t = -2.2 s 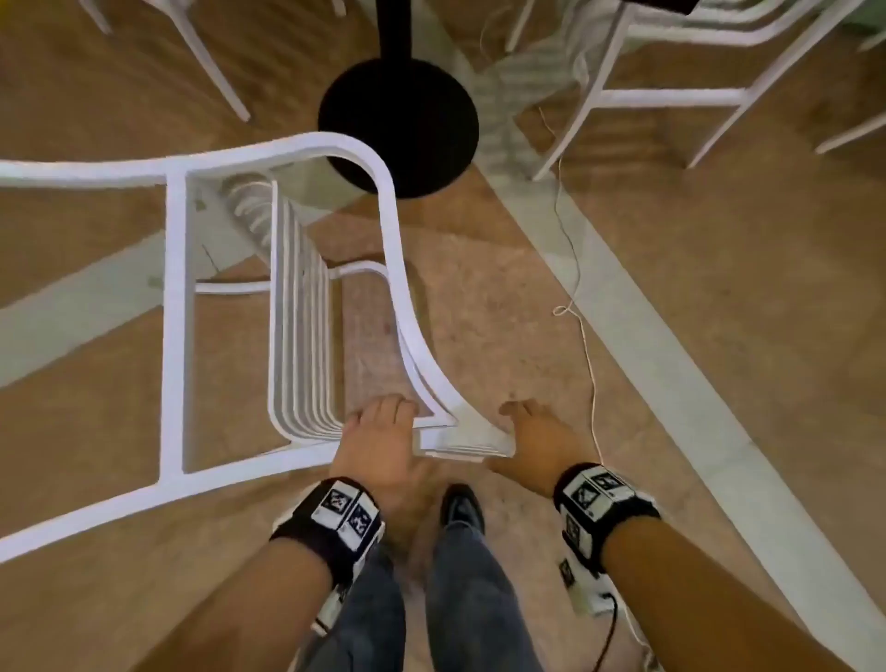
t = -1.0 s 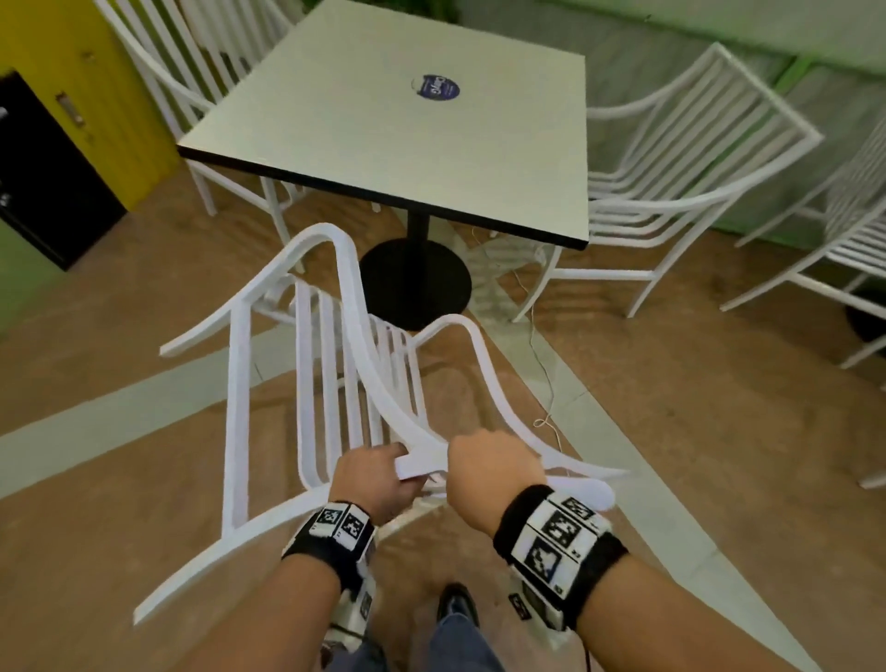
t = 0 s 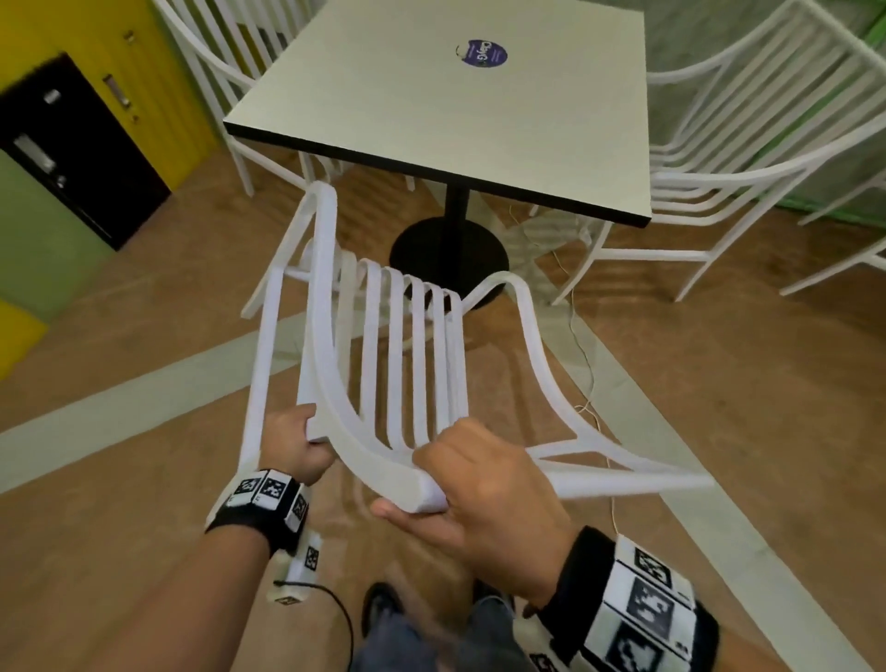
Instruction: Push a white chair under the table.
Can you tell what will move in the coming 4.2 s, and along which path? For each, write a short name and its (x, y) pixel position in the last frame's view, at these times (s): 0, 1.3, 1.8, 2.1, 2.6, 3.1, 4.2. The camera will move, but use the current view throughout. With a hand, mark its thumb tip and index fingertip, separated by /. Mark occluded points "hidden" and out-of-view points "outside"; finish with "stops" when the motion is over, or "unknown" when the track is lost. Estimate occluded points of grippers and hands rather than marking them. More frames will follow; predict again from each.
white slatted armchair: (401, 388) (382, 377) (417, 385) (412, 383) (392, 385) (366, 381) (369, 307)
left hand: (330, 431)/(324, 443) (360, 473)/(337, 452) (299, 490)/(277, 470) (322, 466)/(302, 441) (299, 478)/(264, 452) (273, 475)/(246, 449) (298, 326)/(289, 316)
right hand: (379, 503)/(422, 485) (471, 496)/(498, 489) (408, 469)/(430, 460) (415, 473)/(453, 447) (375, 484)/(440, 499) (331, 477)/(396, 480) (342, 354)/(409, 382)

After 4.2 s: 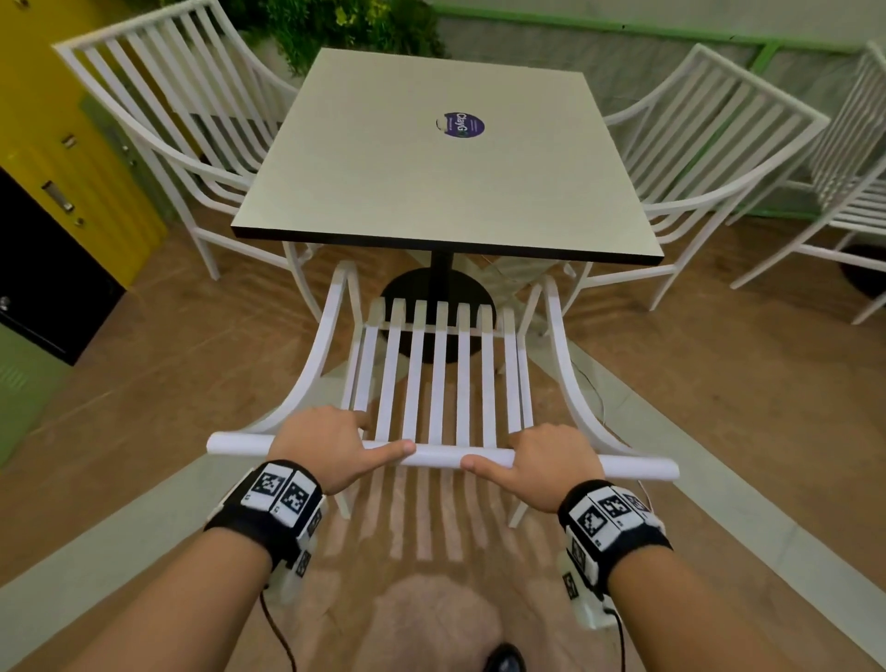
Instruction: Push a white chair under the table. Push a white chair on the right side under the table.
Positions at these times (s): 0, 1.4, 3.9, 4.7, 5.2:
white slatted armchair: (438, 395) (437, 350) (556, 297) stops
white slatted armchair: (678, 187) (678, 187) (678, 187) (678, 187) (689, 152)
left hand: (413, 446)/(370, 426) (408, 345)/(375, 351) (635, 512)/(615, 497) (700, 274)/(674, 278) (689, 202)/(667, 190)
right hand: (466, 465)/(531, 476) (468, 355)/(515, 365) (854, 556)/(843, 548) (806, 244)/(793, 246) (738, 184)/(728, 174)

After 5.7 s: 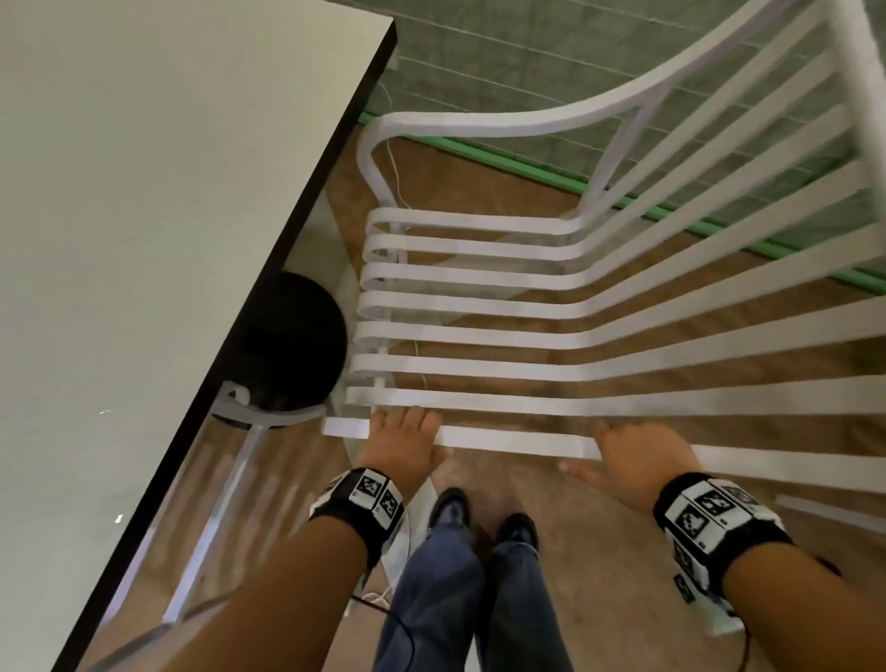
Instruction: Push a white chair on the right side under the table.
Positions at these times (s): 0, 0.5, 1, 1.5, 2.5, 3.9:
white slatted armchair: (574, 298) (554, 297) (557, 296) (540, 297) (528, 294) (511, 306)
left hand: (446, 444)/(435, 416) (415, 413)/(402, 391) (472, 422)/(449, 399) (439, 418)/(416, 394) (401, 426)/(386, 400) (451, 447)/(429, 409)
right hand: (562, 460)/(596, 437) (514, 433)/(562, 433) (551, 444)/(605, 434) (513, 445)/(568, 445) (469, 461)/(522, 456) (678, 395)/(693, 338)

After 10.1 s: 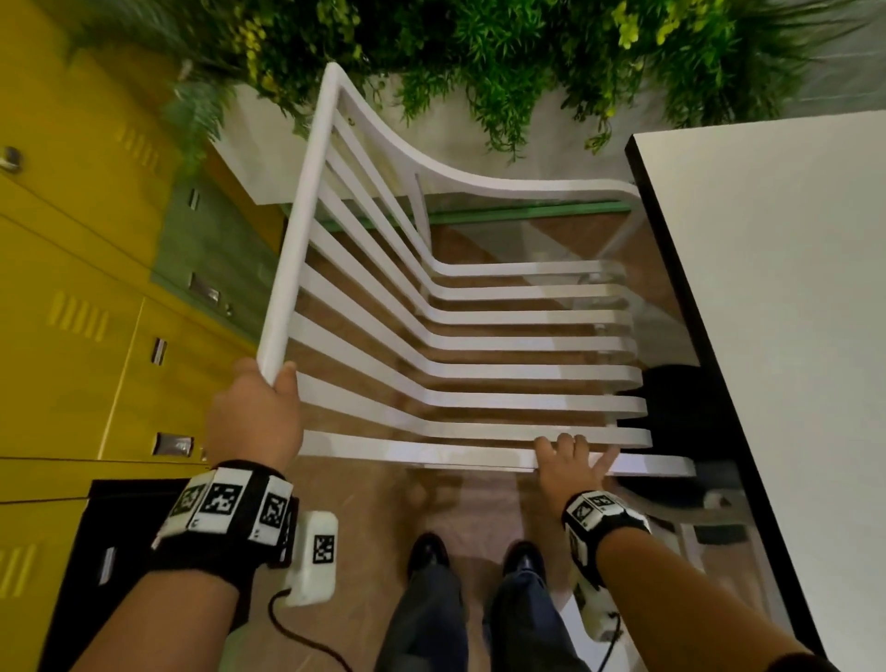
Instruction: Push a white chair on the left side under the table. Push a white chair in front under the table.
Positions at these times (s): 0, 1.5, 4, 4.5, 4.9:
white slatted armchair: (436, 333) (463, 350) (520, 447) stops
left hand: (284, 361)/(261, 380) (339, 353)/(327, 362) unknown
right hand: (553, 483)/(540, 440) (558, 478)/(582, 448) unknown

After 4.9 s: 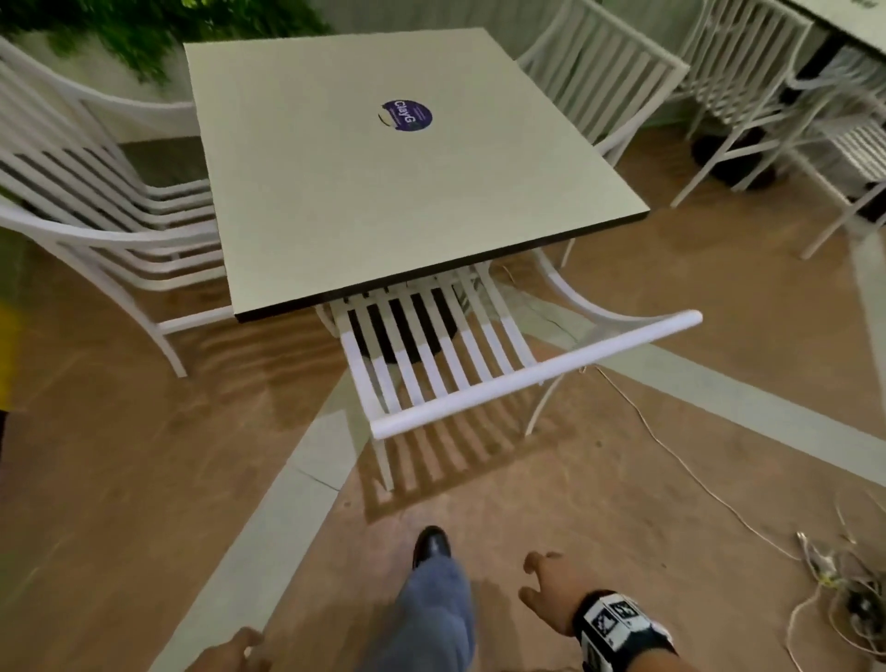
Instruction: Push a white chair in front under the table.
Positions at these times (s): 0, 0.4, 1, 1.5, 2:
white slatted armchair: (450, 353) (450, 353) (471, 356) stops
right hand: (519, 587)/(526, 565) (571, 445)/(565, 432) (606, 336)/(602, 347) (603, 337)/(619, 348) (602, 337)/(616, 348)

